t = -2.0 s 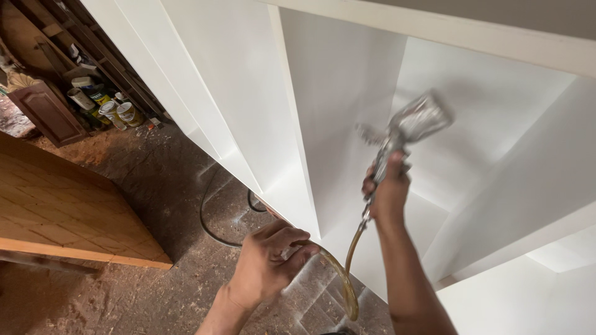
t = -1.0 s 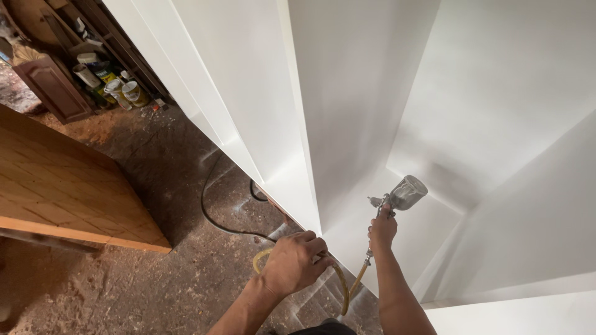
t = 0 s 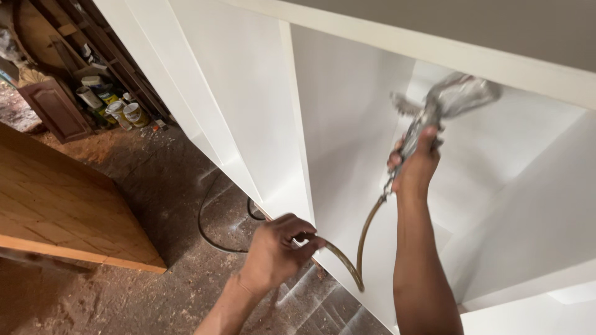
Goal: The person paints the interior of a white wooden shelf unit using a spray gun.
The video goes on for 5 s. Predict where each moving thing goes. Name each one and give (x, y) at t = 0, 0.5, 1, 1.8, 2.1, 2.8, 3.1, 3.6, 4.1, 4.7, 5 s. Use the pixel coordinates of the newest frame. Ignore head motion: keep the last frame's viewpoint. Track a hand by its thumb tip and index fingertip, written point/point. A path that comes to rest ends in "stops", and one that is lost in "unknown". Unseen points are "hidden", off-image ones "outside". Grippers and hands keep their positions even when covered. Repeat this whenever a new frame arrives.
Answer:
metal paint spray gun: (432, 114) (394, 209) (428, 123) (399, 189) (417, 175) (446, 122) (443, 121) (438, 115) (443, 124) (445, 112) (439, 93)
yellowish air hose: (346, 262) (350, 285) (357, 254) (345, 291) (384, 294) (369, 263) (372, 263) (368, 255) (369, 268) (365, 262) (364, 250)
left hand: (322, 240)/(317, 238) (341, 269)/(332, 264) (337, 239)/(331, 233) (352, 257)/(344, 256) (387, 254)/(389, 247) (348, 212)/(348, 204) (350, 216)/(349, 207) (348, 209)/(348, 202) (350, 213)/(346, 207) (341, 214)/(339, 207) (336, 209)/(335, 203)
right hand: (437, 126)/(409, 138) (391, 209)/(378, 223) (440, 131)/(408, 144) (381, 215)/(375, 213) (417, 204)/(392, 197) (485, 121)/(433, 120) (483, 101)/(443, 108) (464, 91)/(446, 98) (473, 142)/(422, 142) (482, 102)/(434, 110) (468, 70)/(448, 77)

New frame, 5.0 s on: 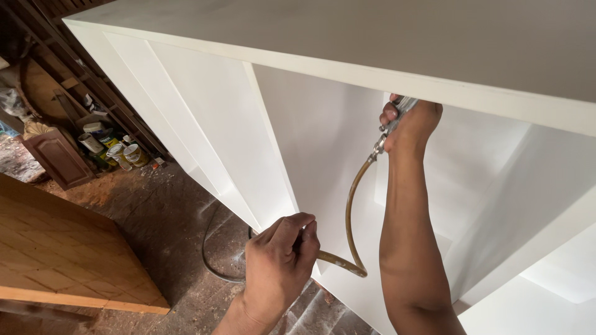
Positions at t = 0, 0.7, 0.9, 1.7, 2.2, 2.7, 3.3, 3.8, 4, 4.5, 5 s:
metal paint spray gun: (403, 105) (403, 112) (397, 157) (378, 233) (440, 115) (428, 89) (416, 76) (468, 70) (482, 69) (414, 94) (483, 95)
yellowish air hose: (345, 264) (349, 265) (353, 295) (347, 321) (333, 258) (348, 234) (349, 210) (352, 211) (354, 212) (356, 216) (346, 228)
left hand: (311, 226)/(310, 221) (317, 232)/(316, 225) (345, 250)/(344, 232) (354, 285)/(362, 267) (317, 218)/(317, 205) (321, 217)/(317, 205) (333, 214)/(325, 203) (335, 217)/(326, 204) (335, 218)/(327, 205) (331, 223)/(330, 209) (317, 231)/(321, 222)
right hand: (426, 82)/(409, 90) (426, 92)/(408, 106) (383, 182)/(378, 181) (362, 289)/(360, 274) (420, 146)/(413, 144) (416, 113)/(416, 122) (406, 96)/(412, 100) (450, 93)/(451, 97) (463, 94)/(459, 99) (404, 108)/(413, 111) (450, 120)/(464, 120)

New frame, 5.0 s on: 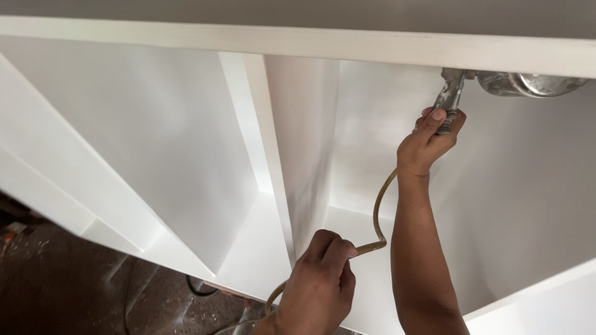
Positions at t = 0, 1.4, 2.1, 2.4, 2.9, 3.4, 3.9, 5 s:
metal paint spray gun: (461, 82) (431, 130) (487, 135) (469, 135) (411, 132) (424, 151) (417, 166) (442, 212)
yellowish air hose: (371, 248) (381, 294) (385, 301) (386, 302) (383, 302) (371, 305) (367, 306) (362, 327)
left hand: (345, 264)/(349, 253) (357, 299)/(356, 289) (358, 305)/(357, 296) (359, 306)/(359, 296) (360, 304)/(357, 296) (352, 306)/(346, 297) (348, 305)/(345, 299) (347, 316)/(343, 305)
right hand: (442, 110)/(437, 108) (428, 144)/(419, 152) (475, 141)/(472, 157) (458, 143)/(460, 156) (405, 150)/(402, 162) (411, 168)/(407, 180) (397, 188)/(397, 199) (422, 230)/(412, 241)

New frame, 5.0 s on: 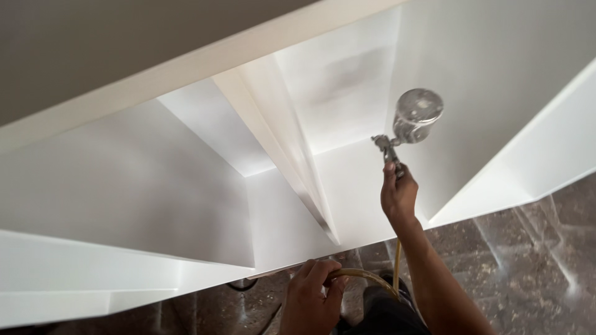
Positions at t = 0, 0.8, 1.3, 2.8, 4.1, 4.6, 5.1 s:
metal paint spray gun: (399, 138) (384, 126) (373, 130) (345, 126) (340, 85) (350, 121) (379, 140)
yellowish air hose: (369, 275) (373, 261) (378, 249) (408, 264) (414, 247) (410, 253) (383, 244)
left hand: (344, 276)/(339, 268) (355, 266)/(352, 256) (366, 252)/(362, 244) (374, 268)/(372, 252) (364, 256)/(363, 242) (384, 254)/(381, 245) (372, 238)/(368, 236)
right hand: (387, 164)/(387, 177) (372, 148)/(375, 160) (365, 150)/(369, 162) (359, 146)/(351, 164) (358, 86)/(344, 121) (355, 141)/(355, 159) (372, 157)/(377, 166)

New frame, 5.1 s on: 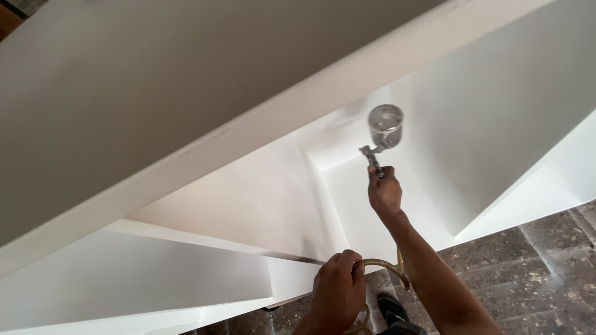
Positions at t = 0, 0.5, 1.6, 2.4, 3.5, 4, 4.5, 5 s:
metal paint spray gun: (377, 146) (368, 147) (349, 157) (372, 129) (380, 100) (365, 97) (352, 98) (329, 105)
yellowish air hose: (384, 264) (387, 244) (385, 242) (386, 232) (384, 228) (390, 227) (388, 226) (384, 224)
left hand: (361, 266)/(358, 263) (367, 242)/(362, 237) (366, 238)/(360, 234) (361, 229)/(356, 224) stops
right hand: (371, 166)/(379, 173) (366, 168)/(375, 176) (350, 176)/(361, 182) (367, 156)/(376, 160) (367, 131)/(375, 138) (361, 130)/(372, 135) (352, 131)/(362, 132) (336, 136)/(346, 135)

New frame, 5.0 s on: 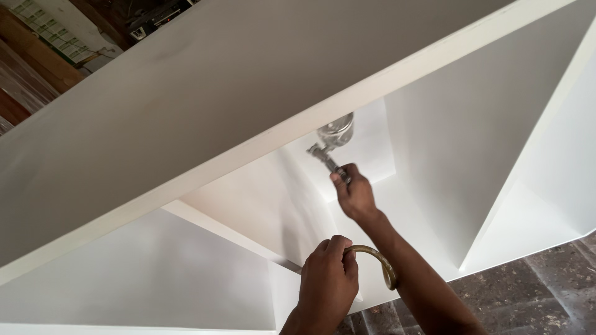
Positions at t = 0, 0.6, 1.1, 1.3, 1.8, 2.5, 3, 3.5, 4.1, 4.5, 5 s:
metal paint spray gun: (328, 146) (334, 141) (335, 148) (373, 134) (341, 151) (348, 150) (333, 151) (349, 148) (347, 139) (389, 148) (383, 176)
yellowish air hose: (376, 253) (377, 245) (370, 240) (368, 236) (368, 236) (366, 243) (379, 252) (386, 266) (362, 246) (385, 275) (386, 282)
left hand: (351, 253)/(347, 248) (353, 248)/(349, 239) (346, 245)/(342, 236) (345, 242)/(340, 233) (346, 243)/(343, 235) (347, 250)/(342, 243) (356, 256)/(352, 251) (362, 267)/(359, 261) (341, 255)/(337, 249) (362, 278)/(359, 272) (367, 279)/(363, 276)
right hand: (333, 172)/(342, 173) (337, 159)/(344, 161) (325, 145)/(333, 143) (360, 120)/(366, 117) (327, 140)/(334, 159) (337, 137)/(340, 160) (331, 153)/(341, 152) (348, 171)/(356, 173) (327, 132)/(341, 134) (376, 166)/(386, 174) (371, 196)/(380, 205)

